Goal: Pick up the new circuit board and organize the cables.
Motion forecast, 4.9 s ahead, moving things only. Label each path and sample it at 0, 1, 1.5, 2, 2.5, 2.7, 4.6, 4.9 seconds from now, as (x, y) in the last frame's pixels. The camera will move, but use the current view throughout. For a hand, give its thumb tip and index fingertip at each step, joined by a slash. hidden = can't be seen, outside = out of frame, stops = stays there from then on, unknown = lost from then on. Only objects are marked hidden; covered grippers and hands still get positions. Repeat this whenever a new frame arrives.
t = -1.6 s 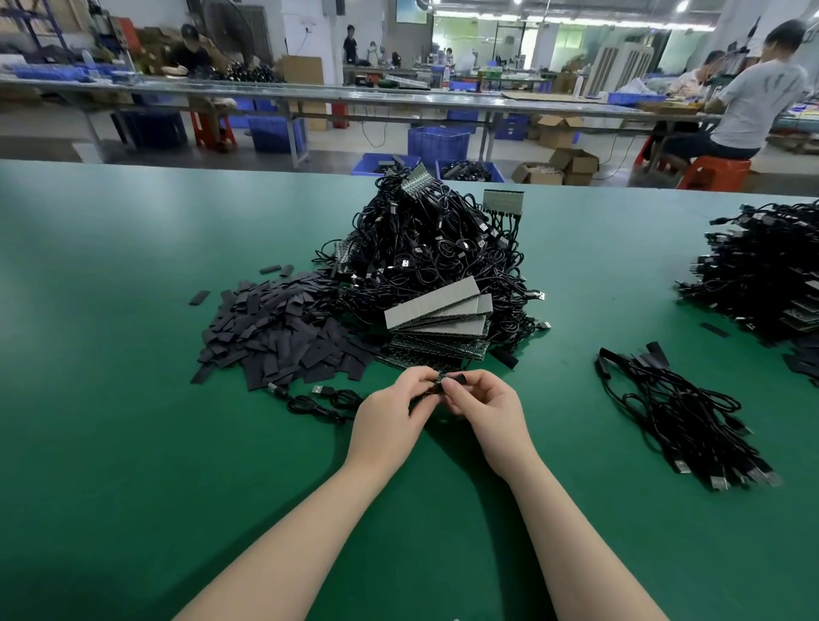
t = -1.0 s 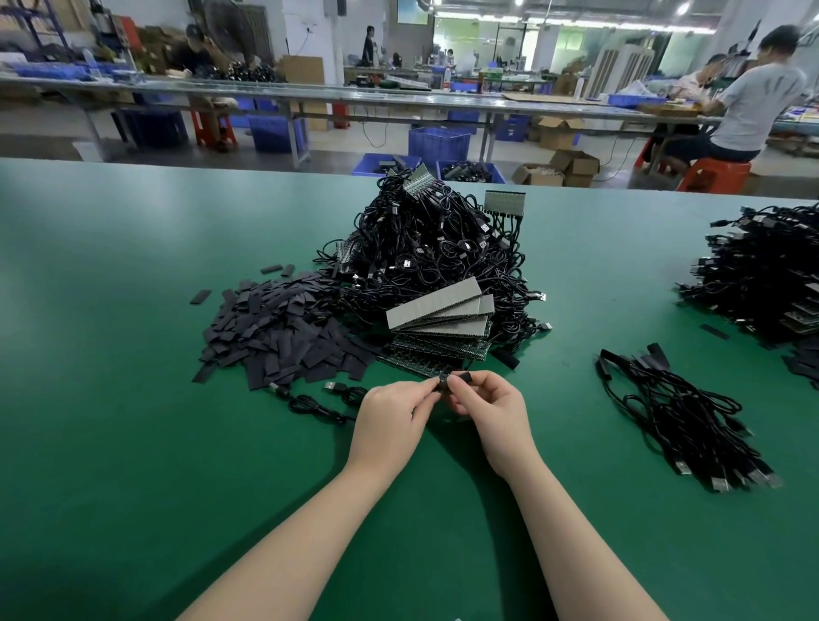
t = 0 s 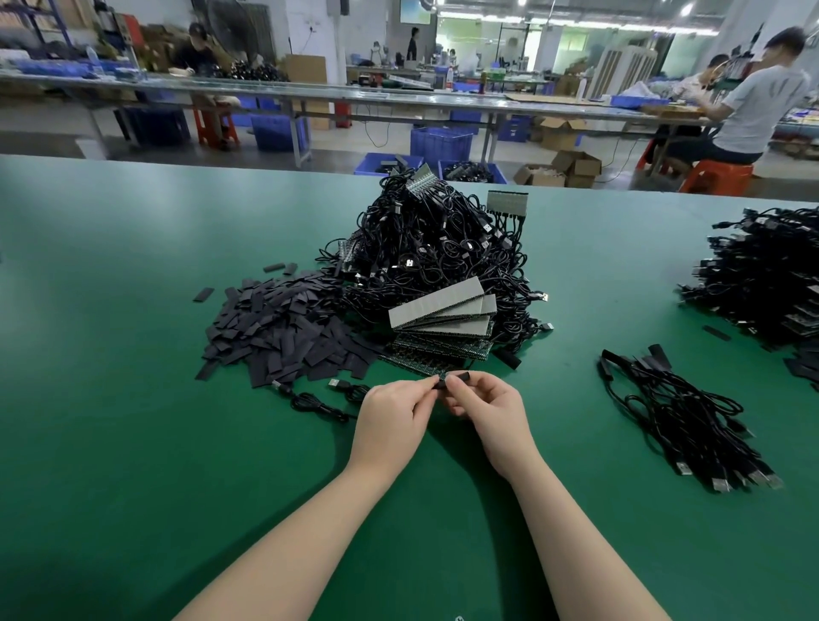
black USB cable: (357, 393) (357, 390) (373, 385) (451, 416) (610, 379) (679, 402) hidden hidden
flat black sleeve: (458, 379) (445, 376) (461, 370) (450, 365) (618, 276) (649, 323) hidden hidden
left hand: (432, 390)/(436, 374) (432, 387)/(431, 366) (435, 404)/(448, 364) (438, 401)/(444, 401) (433, 386)/(430, 362) (429, 391)/(431, 370) unknown
right hand: (447, 382)/(445, 383) (445, 390)/(449, 357) (449, 387)/(444, 397) (456, 383)/(449, 385) (623, 298)/(615, 316) (669, 327)/(678, 346) (349, 366)/(330, 355) (389, 315)/(382, 306)

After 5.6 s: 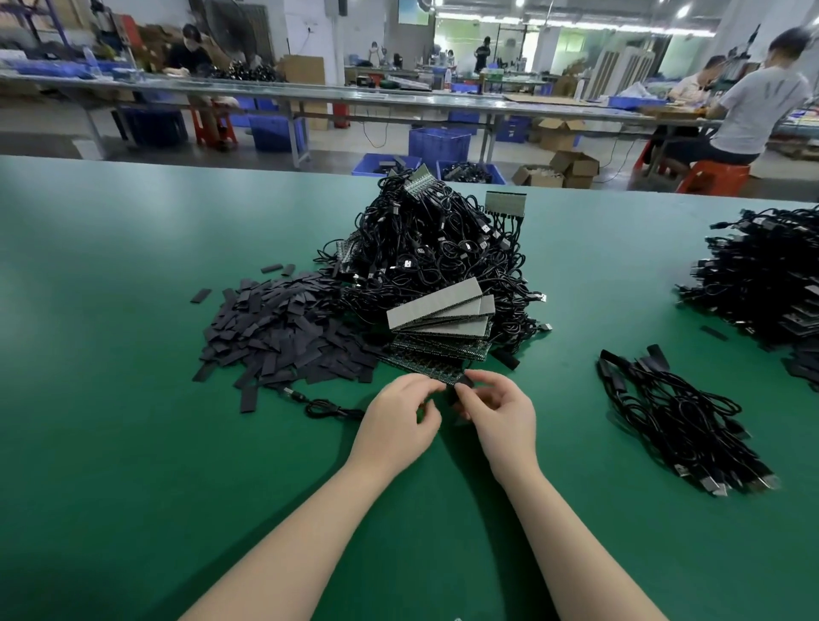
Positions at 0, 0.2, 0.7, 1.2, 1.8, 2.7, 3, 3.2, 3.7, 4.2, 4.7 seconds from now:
flat black sleeve: (452, 391) (451, 394) (448, 388) (445, 386) (451, 391) (469, 383) (469, 385) (468, 386) (462, 387) stops
left hand: (430, 403)/(444, 386) (446, 412)/(447, 389) (432, 397)/(441, 385) (441, 400)/(445, 379) (437, 406)/(446, 389) (434, 400)/(437, 381) (436, 404)/(442, 386) stops
right hand: (457, 388)/(464, 374) (455, 391)/(464, 382) (450, 395)/(452, 380) (451, 394)/(449, 383) (444, 399)/(438, 384) (460, 389)/(457, 380) (460, 390)/(456, 380) (458, 392)/(454, 381) (454, 394)/(448, 384) stops

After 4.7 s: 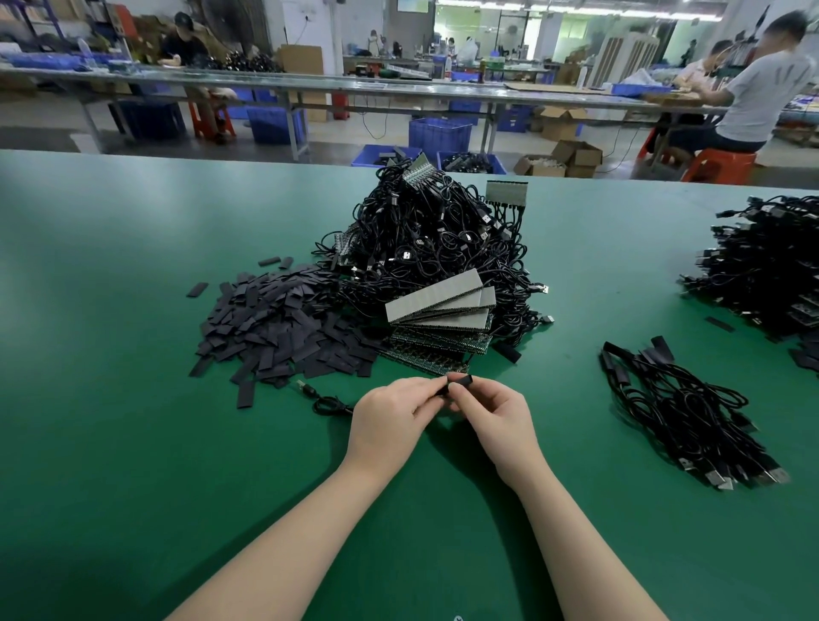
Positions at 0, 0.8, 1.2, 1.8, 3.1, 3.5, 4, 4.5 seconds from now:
right hand: (453, 388)/(445, 383) (462, 381)/(459, 373) (456, 382)/(450, 388) (451, 384)/(447, 395) (447, 387)/(447, 404) (453, 385)/(447, 390) (444, 389)/(443, 404) (454, 390)/(452, 382)

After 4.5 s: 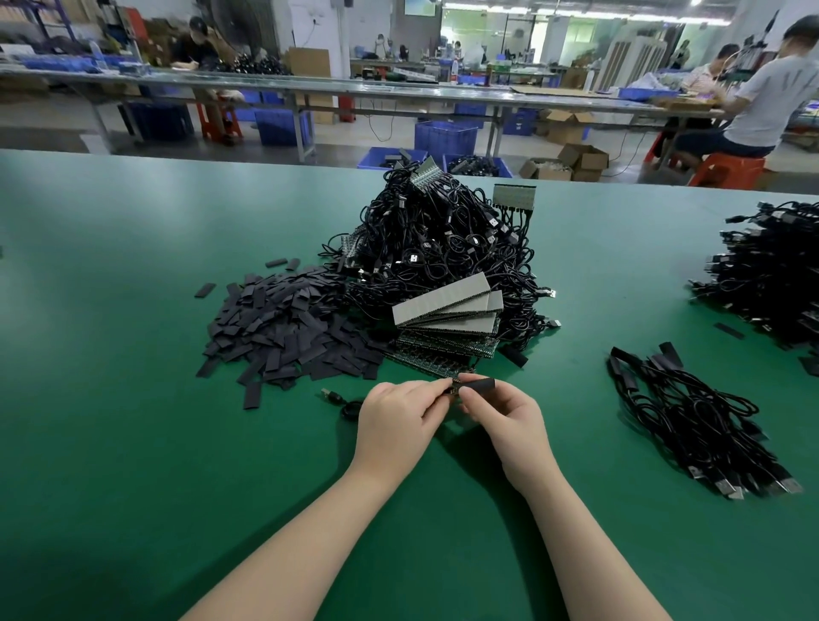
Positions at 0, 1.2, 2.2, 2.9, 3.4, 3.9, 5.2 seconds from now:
black USB cable: (351, 410) (351, 408) (348, 408) (349, 408) (346, 409) (347, 410) (467, 414)
flat black sleeve: (477, 384) (474, 384) (474, 384) (471, 386) (460, 381) (458, 387) (516, 367)
left hand: (445, 398)/(449, 383) (445, 397)/(450, 380) (443, 398)/(445, 389) (442, 401)/(448, 391) (443, 397)/(440, 385) (445, 404)/(443, 386) (467, 413)/(461, 409)
right hand: (461, 394)/(459, 385) (461, 397)/(461, 383) (458, 389)/(456, 382) (448, 395)/(450, 403) (462, 394)/(475, 354) (463, 399)/(466, 362) (506, 379)/(495, 386)

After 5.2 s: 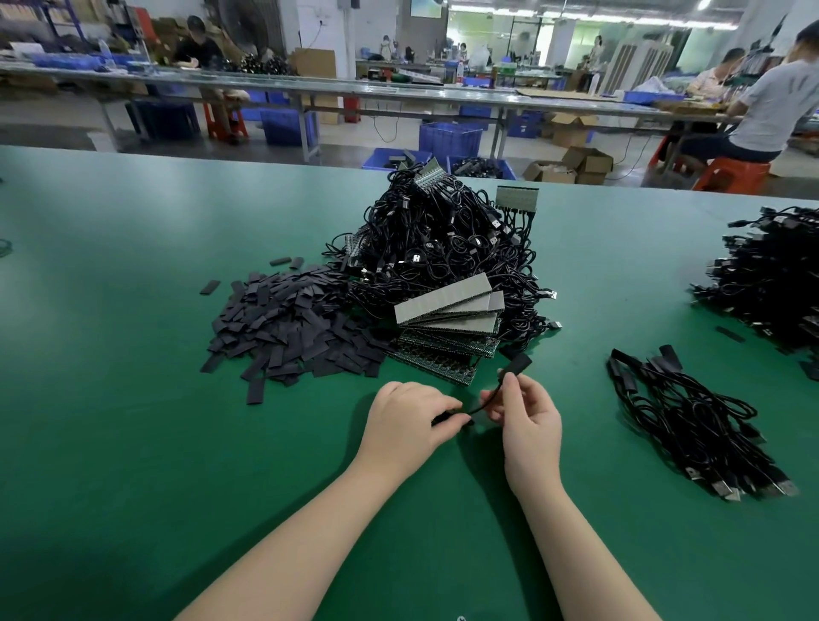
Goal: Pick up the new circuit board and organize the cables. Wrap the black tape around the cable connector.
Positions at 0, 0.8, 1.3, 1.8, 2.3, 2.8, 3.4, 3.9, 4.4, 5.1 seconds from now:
black USB cable: (467, 412) (674, 429) hidden hidden hidden hidden hidden hidden hidden hidden
flat black sleeve: (516, 366) (663, 366) hidden hidden hidden hidden hidden hidden hidden hidden
circuit board strip with black cables: (443, 298) (443, 298) (441, 297) (420, 268) (490, 104) (528, 156) (441, 300) (475, 298) (464, 299) (451, 288)
left hand: (467, 411)/(461, 407) (433, 398)/(449, 378) (429, 397)/(445, 379) (430, 403)/(447, 382) (431, 394)/(450, 376) (441, 382)/(443, 359) (409, 317)/(412, 325) (415, 334)/(418, 322) (414, 301)/(409, 284) (462, 300)/(460, 295)
right hand: (506, 378)/(495, 385) (680, 373)/(684, 396) (474, 288)/(466, 257) (471, 254)/(465, 256) (541, 108)/(540, 121) (581, 146)/(576, 154) (470, 285)/(476, 286) (511, 277)/(511, 278) (505, 295)/(512, 288) (460, 293)/(465, 291)

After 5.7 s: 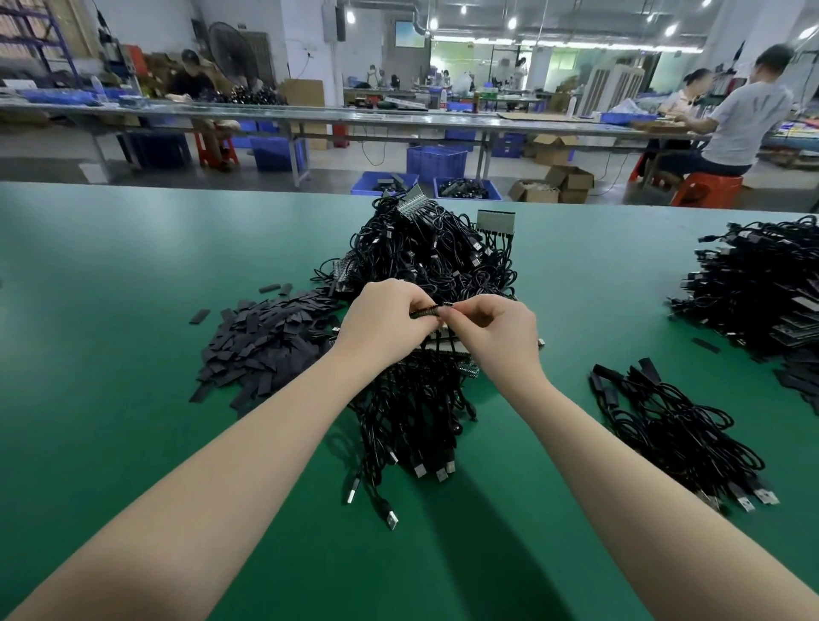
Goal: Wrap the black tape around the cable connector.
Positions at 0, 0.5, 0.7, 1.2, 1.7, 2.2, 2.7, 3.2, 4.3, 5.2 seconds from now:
circuit board strip with black cables: (425, 311) (232, 383) (177, 422) (191, 445) stops
black USB cable: hidden (499, 399) (491, 400) (433, 375) (382, 419) (443, 420) (358, 415) stops
left hand: (441, 313)/(437, 318) (287, 337)/(283, 335) (211, 385)/(210, 378) (326, 356)/(346, 338) (331, 359)/(335, 355) (443, 393)/(450, 387) (434, 403)/(434, 395) (424, 407)/(439, 394) (439, 409)/(442, 398) (449, 423)/(437, 422)
right hand: (439, 307)/(446, 315) (512, 305)/(512, 313) (501, 310)/(502, 319) (468, 335)/(470, 341) (436, 403)/(442, 406) (450, 396)/(448, 392) (466, 391)/(473, 377) (458, 399)/(462, 389) (457, 403)/(456, 396) (447, 407)/(448, 393)

